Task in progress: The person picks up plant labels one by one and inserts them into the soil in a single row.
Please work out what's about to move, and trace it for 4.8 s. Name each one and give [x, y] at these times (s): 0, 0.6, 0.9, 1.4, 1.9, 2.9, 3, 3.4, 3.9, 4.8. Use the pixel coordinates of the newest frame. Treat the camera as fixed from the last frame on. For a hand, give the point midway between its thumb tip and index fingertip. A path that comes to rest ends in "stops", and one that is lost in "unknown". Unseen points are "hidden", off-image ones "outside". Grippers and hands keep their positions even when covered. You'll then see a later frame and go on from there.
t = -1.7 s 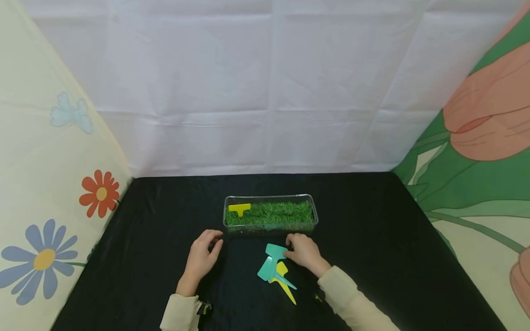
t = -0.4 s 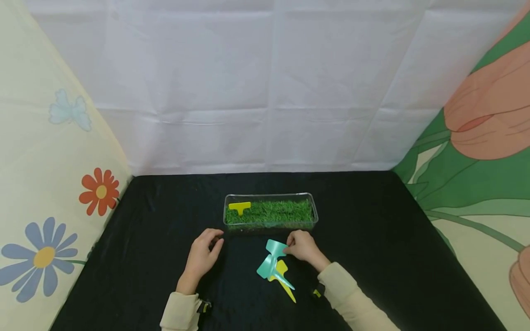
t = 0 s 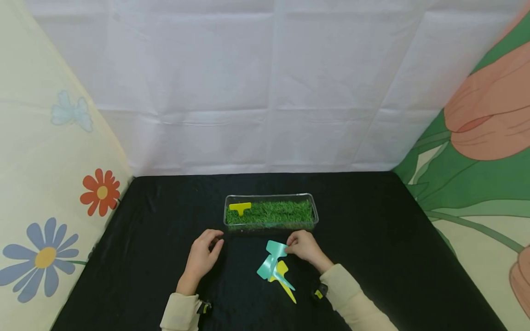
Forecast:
teal T-shaped plant label: [276, 251] [277, 249] [277, 247] [276, 242] [274, 242] [272, 244] [272, 244] [271, 244] [272, 243] [275, 234]
right hand: [297, 249] [296, 245] [296, 242] [295, 238] [293, 238] [290, 240] [289, 240] [285, 241] [286, 240] [290, 232]

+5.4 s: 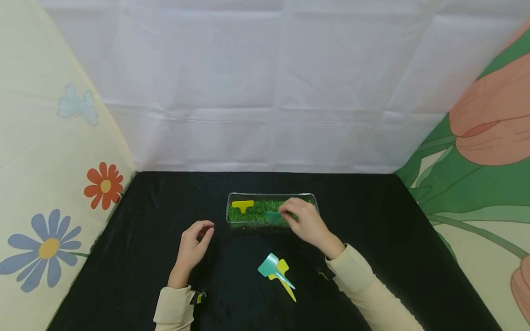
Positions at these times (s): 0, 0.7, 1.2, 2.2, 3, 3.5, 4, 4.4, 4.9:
teal T-shaped plant label: [274, 217] [269, 203] [263, 203] stops
right hand: [290, 214] [283, 200] [276, 201] stops

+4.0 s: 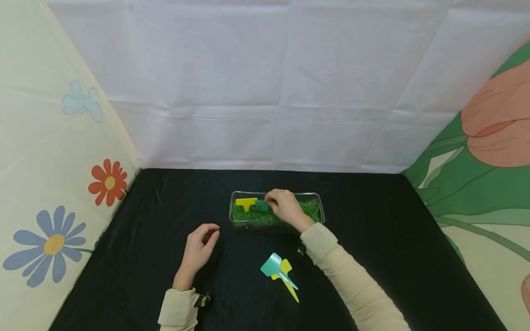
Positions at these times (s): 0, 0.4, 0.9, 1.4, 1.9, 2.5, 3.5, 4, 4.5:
left hand: [229, 232] [230, 232] [228, 232] [229, 232] [230, 232] [233, 231] [236, 237] [240, 240] [256, 247]
right hand: [277, 202] [276, 202] [276, 202] [277, 204] [283, 203] [295, 214] [321, 243] [324, 250] [323, 252]

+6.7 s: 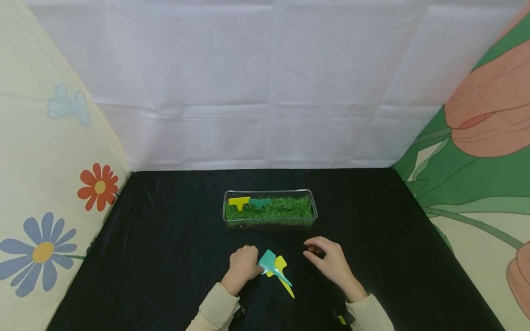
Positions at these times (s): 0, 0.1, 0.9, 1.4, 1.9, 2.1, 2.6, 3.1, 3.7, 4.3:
teal T-shaped plant label: [270, 263] [269, 263] [268, 263] [269, 264] [269, 263] [271, 264] [278, 267] [277, 256] [278, 250] [278, 250]
left hand: [271, 269] [272, 269] [272, 269] [269, 269] [271, 266] [273, 266] [279, 268] [279, 258] [280, 253] [280, 252]
right hand: [316, 250] [316, 250] [317, 251] [316, 252] [316, 252] [316, 252] [317, 252] [316, 252] [311, 247] [297, 243]

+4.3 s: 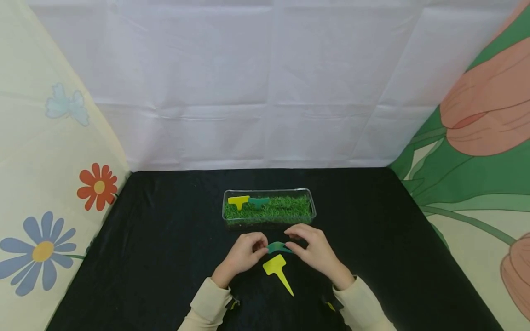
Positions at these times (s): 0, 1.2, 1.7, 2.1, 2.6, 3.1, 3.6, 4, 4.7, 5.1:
teal T-shaped plant label: [277, 247] [274, 247] [275, 247] [277, 247] [281, 242] [284, 236] [288, 227] [288, 211] [286, 205] [283, 199]
left hand: [279, 250] [279, 249] [279, 248] [279, 248] [271, 248] [263, 248] [254, 246] [244, 243] stops
right hand: [296, 240] [284, 244] [287, 243] [290, 243] [297, 237] [300, 231] [306, 223] [308, 207] [306, 201] [304, 193]

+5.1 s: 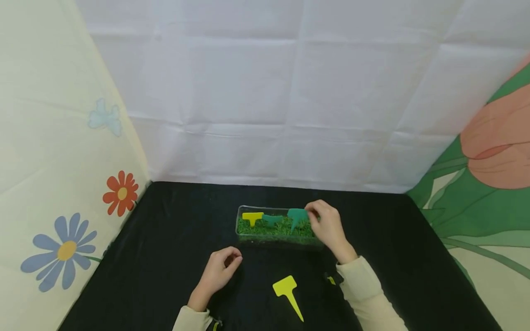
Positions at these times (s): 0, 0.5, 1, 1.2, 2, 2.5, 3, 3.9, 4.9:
right hand: [318, 211] [312, 209] [310, 212] [309, 213] [308, 218] [309, 218] [307, 218] [307, 219] [311, 221]

